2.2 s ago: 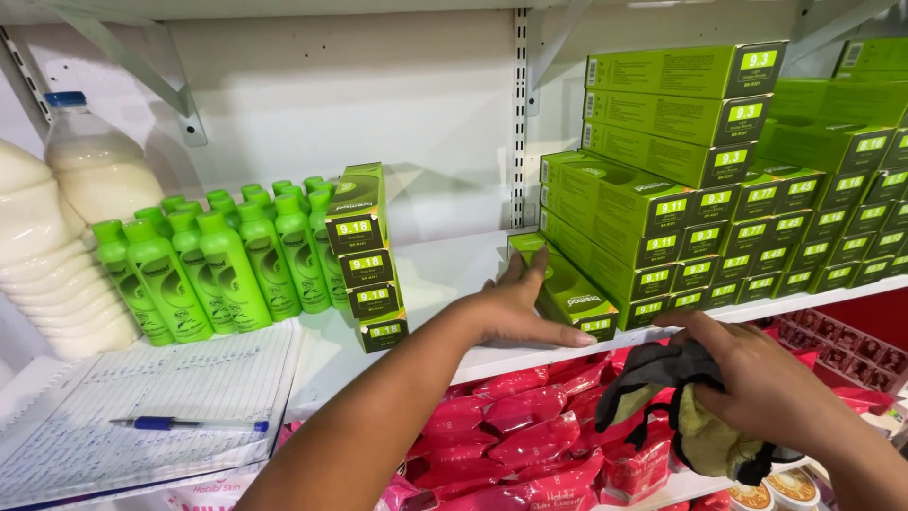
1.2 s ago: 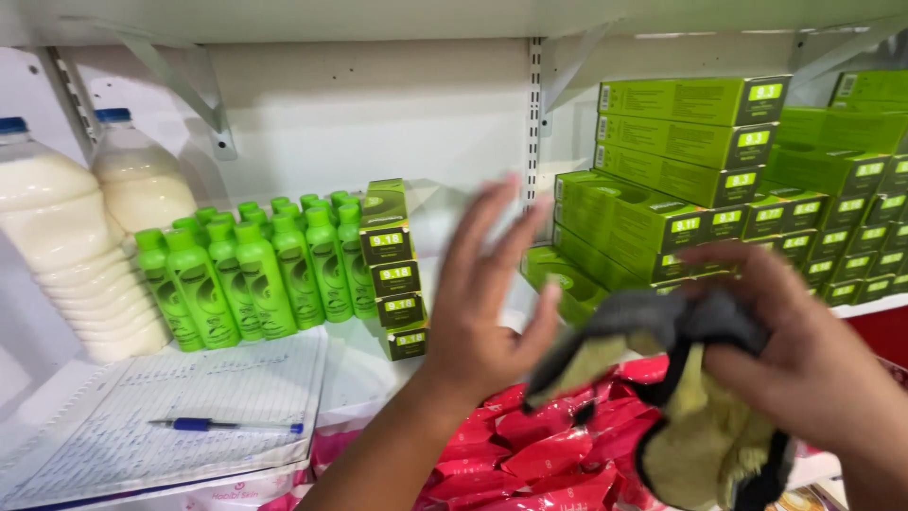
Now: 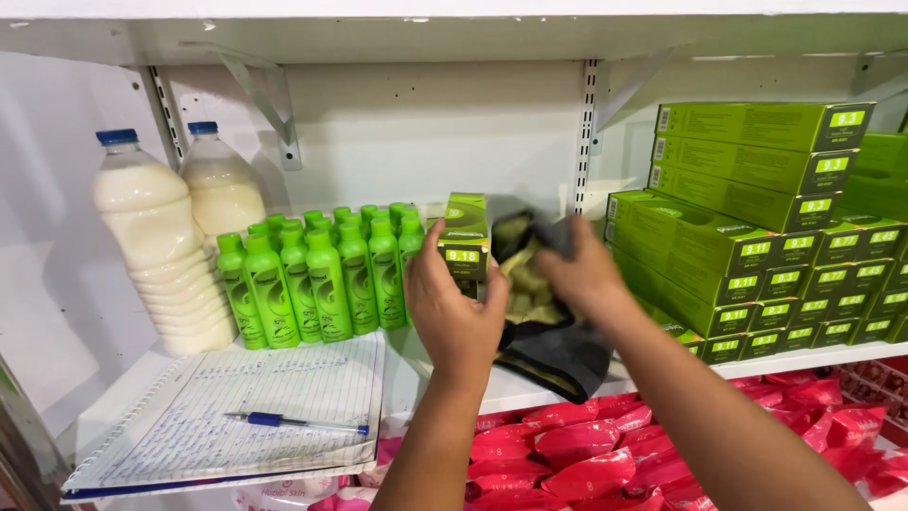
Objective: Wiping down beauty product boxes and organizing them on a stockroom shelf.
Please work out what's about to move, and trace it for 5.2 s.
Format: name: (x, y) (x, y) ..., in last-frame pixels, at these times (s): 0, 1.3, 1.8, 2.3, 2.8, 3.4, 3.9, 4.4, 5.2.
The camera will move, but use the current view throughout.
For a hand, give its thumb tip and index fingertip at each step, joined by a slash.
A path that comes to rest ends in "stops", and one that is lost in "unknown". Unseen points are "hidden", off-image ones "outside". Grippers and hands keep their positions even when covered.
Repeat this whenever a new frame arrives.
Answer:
yellow and grey cleaning cloth: (542, 312) (626, 235) (624, 225) (615, 286) (641, 272) (636, 274) (632, 226) (634, 295) (765, 402)
green 9.18 hair dye box: (465, 237) (571, 286) (573, 284) (556, 225) (555, 235) (574, 272) (571, 272) (588, 273) (605, 256)
left hand: (492, 264)/(438, 222) (581, 338)/(548, 299) (612, 331)/(523, 299) (529, 294)/(546, 260) (574, 285)/(555, 243) (565, 314)/(545, 252) (583, 295)/(543, 242) (532, 286)/(552, 252) (600, 259)/(556, 231)
right hand: (540, 259)/(557, 227) (615, 173)/(628, 145) (618, 186)/(616, 174) (597, 305)/(626, 247) (634, 287)/(649, 254) (620, 279)/(648, 237) (598, 223)/(620, 186) (667, 189)/(586, 185) (821, 403)/(809, 341)

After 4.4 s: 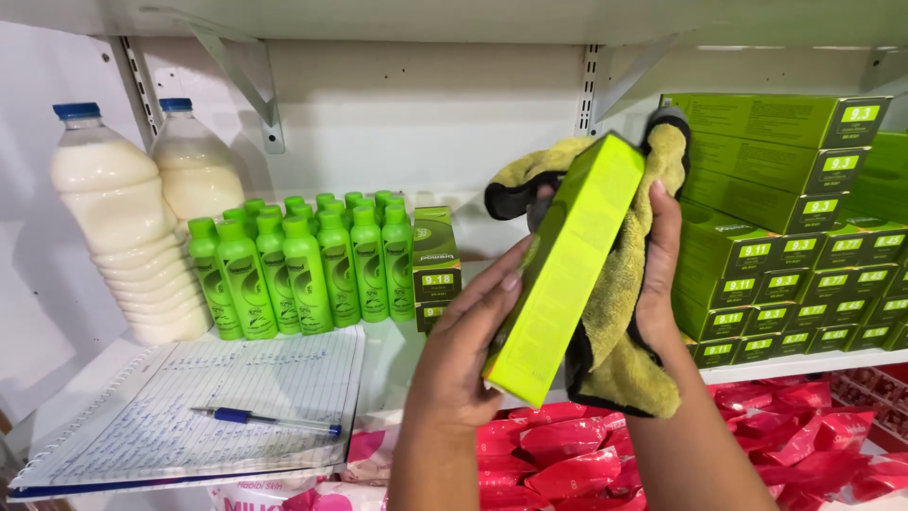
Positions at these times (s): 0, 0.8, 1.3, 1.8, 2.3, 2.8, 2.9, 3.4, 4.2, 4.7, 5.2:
yellow and grey cleaning cloth: (617, 291) (751, 407) (879, 420) (843, 417) (818, 420) (670, 329) (606, 290) (521, 296) (498, 296) (527, 273) (574, 233)
green 9.18 hair dye box: (567, 267) (593, 251) (631, 289) (642, 287) (644, 286) (633, 301) stops
green 9.18 hair dye box: (436, 255) (436, 255) (436, 255) (436, 255) (436, 255) (436, 255) (436, 255) (439, 253) (485, 203) (501, 246) (494, 240)
left hand: (510, 279)/(534, 244) (586, 253)/(543, 222) (648, 284)/(583, 266) (632, 262)/(580, 250) (629, 259)/(582, 254) (515, 274)/(484, 229) (486, 273)/(423, 227) (475, 279)/(404, 253) (504, 305)/(478, 265) (504, 325)/(481, 282) (484, 313)/(438, 270)
right hand: (656, 180)/(572, 174) (805, 410)/(797, 343) outside outside/(885, 348) (885, 408)/(846, 358) (705, 307)/(701, 269) (626, 258)/(634, 229) (525, 248)/(536, 229) (483, 298)/(514, 222) (501, 258)/(543, 203) (576, 168)/(557, 166)

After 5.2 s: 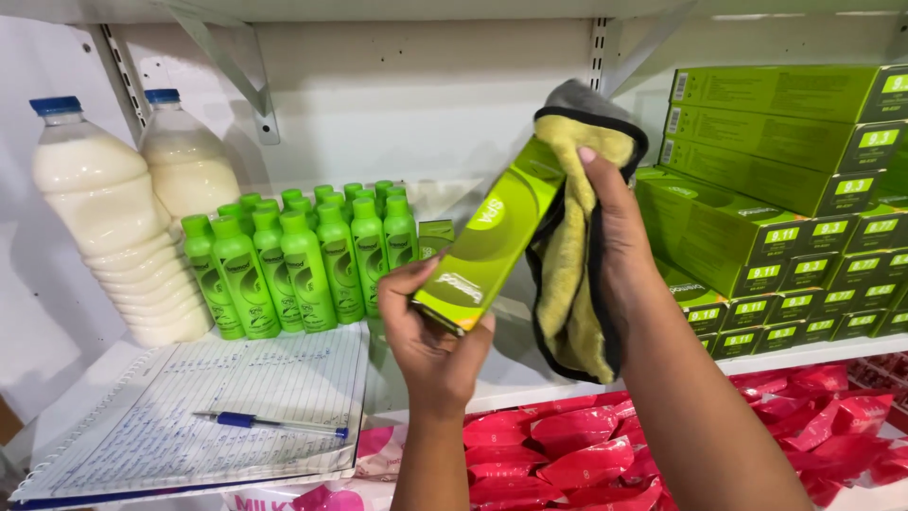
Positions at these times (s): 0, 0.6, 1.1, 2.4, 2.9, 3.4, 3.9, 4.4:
yellow and grey cleaning cloth: (579, 227) (552, 296) (572, 284) (625, 306) (606, 276) (546, 360) (531, 310) (531, 310)
green 9.18 hair dye box: (492, 237) (502, 242) (514, 210) (560, 232) (508, 271) (519, 220) (660, 232) (690, 264)
left hand: (483, 316)/(434, 271) (528, 315)/(467, 258) (514, 305)/(497, 245) (552, 270)/(532, 204) (450, 266)/(500, 220) (493, 245)/(488, 179) (672, 233)/(634, 207) (661, 241)/(602, 218)
right hand: (580, 156)/(559, 154) (529, 269)/(519, 247) (574, 294)/(579, 245) (640, 249)/(608, 232) (590, 185)/(571, 174) (524, 288)/(519, 257) (809, 333)/(823, 252) (721, 346)/(771, 254)

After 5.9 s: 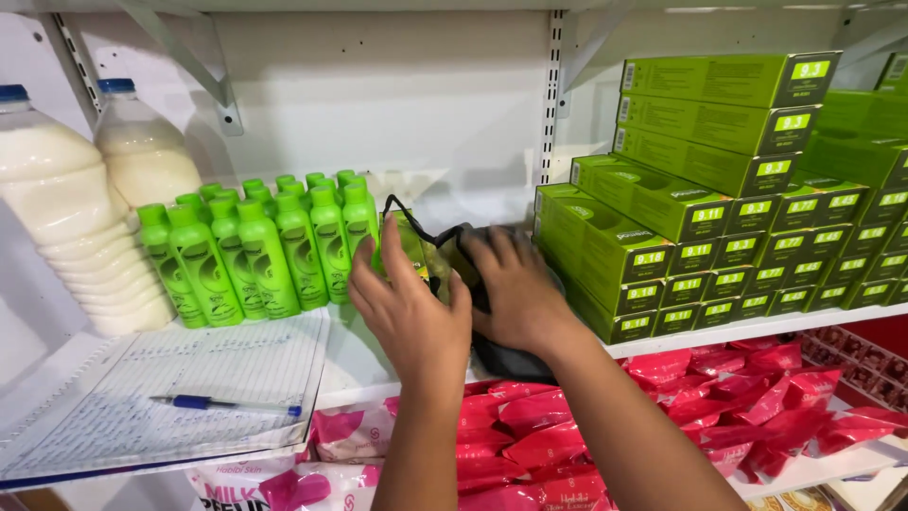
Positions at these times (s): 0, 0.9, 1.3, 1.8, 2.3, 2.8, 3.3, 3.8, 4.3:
yellow and grey cleaning cloth: (475, 284) (468, 278) (477, 286) (483, 208) (484, 182) (489, 228) (505, 217) (526, 202) (537, 209)
green 9.18 hair dye box: (404, 253) (403, 260) (413, 267) (454, 237) (449, 208) (445, 230) (428, 218) (456, 175) (479, 198)
left hand: (453, 276)/(388, 220) (446, 299)/(396, 249) (460, 311)/(423, 264) (474, 266)/(462, 239) (463, 227)/(455, 213) (468, 245)/(432, 126) (429, 249)/(389, 131) (470, 209)/(409, 170) (480, 225)/(457, 204)
right hand: (462, 309)/(470, 244) (469, 264)/(483, 242) (481, 267)/(511, 234) (495, 225)/(511, 179) (516, 225)/(516, 175) (484, 218)/(496, 171) (503, 206)/(520, 176) (530, 188)/(518, 174) (527, 209)/(531, 192)

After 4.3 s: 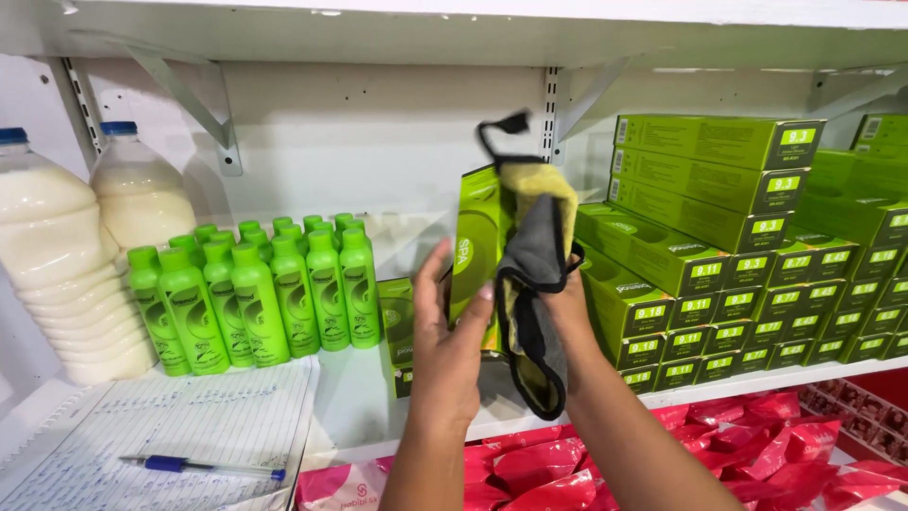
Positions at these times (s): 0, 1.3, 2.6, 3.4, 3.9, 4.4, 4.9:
yellow and grey cleaning cloth: (536, 263) (543, 353) (481, 311) stops
green 9.18 hair dye box: (480, 255) (486, 229) (477, 229) (615, 249) (612, 255) (623, 252) (622, 252)
left hand: (479, 286)/(457, 262) (493, 271)/(474, 232) (497, 255)/(462, 214) (597, 248)/(565, 215) (601, 233)/(549, 212) (611, 238)/(564, 213) (606, 243)/(555, 215)
right hand: (526, 263)/(530, 245) (543, 313)/(541, 279) (520, 350)/(539, 229) (622, 311)/(640, 245) (629, 321)/(650, 256) (629, 314)/(654, 248) (622, 315)/(653, 246)

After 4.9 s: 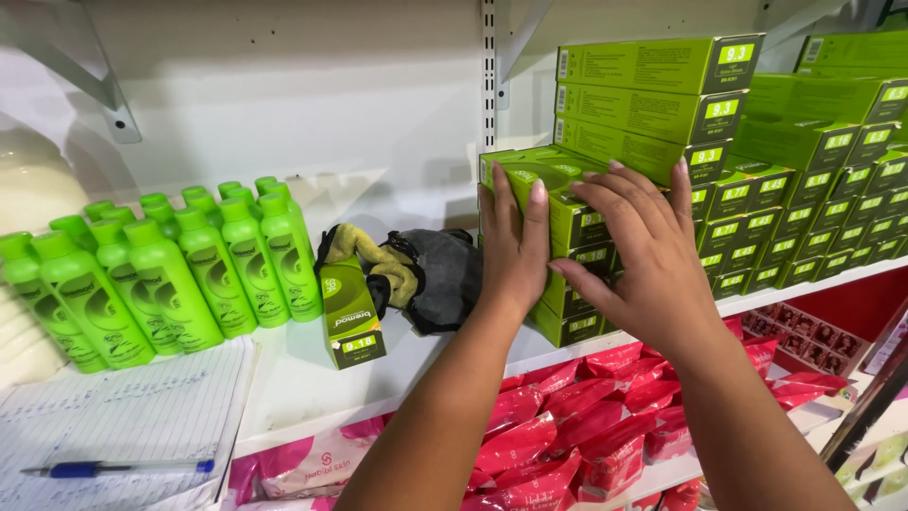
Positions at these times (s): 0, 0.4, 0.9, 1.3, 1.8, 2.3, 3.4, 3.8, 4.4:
yellow and grey cleaning cloth: (418, 277) (418, 277) (454, 276) (458, 297) (463, 315) (412, 328) (458, 235) (438, 266) (436, 279)
green 9.18 hair dye box: (349, 312) (349, 312) (349, 312) (308, 281) (329, 287) hidden (388, 228) (336, 240) (348, 251)
left hand: (537, 190)/(487, 165) (441, 245)/(417, 186) (376, 288)/(334, 245) (377, 303)/(321, 263) (391, 321)/(318, 265) (381, 315)/(293, 243) (414, 259)/(312, 233) (300, 254)/(261, 242) (368, 287)/(279, 214)
right hand: (554, 266)/(579, 189) (483, 313)/(473, 224) (388, 302)/(374, 253) (394, 312)/(404, 287) (407, 325)/(399, 287) (358, 265)/(357, 237) (448, 181)/(435, 196) (439, 181)/(448, 172) (429, 188)/(451, 182)

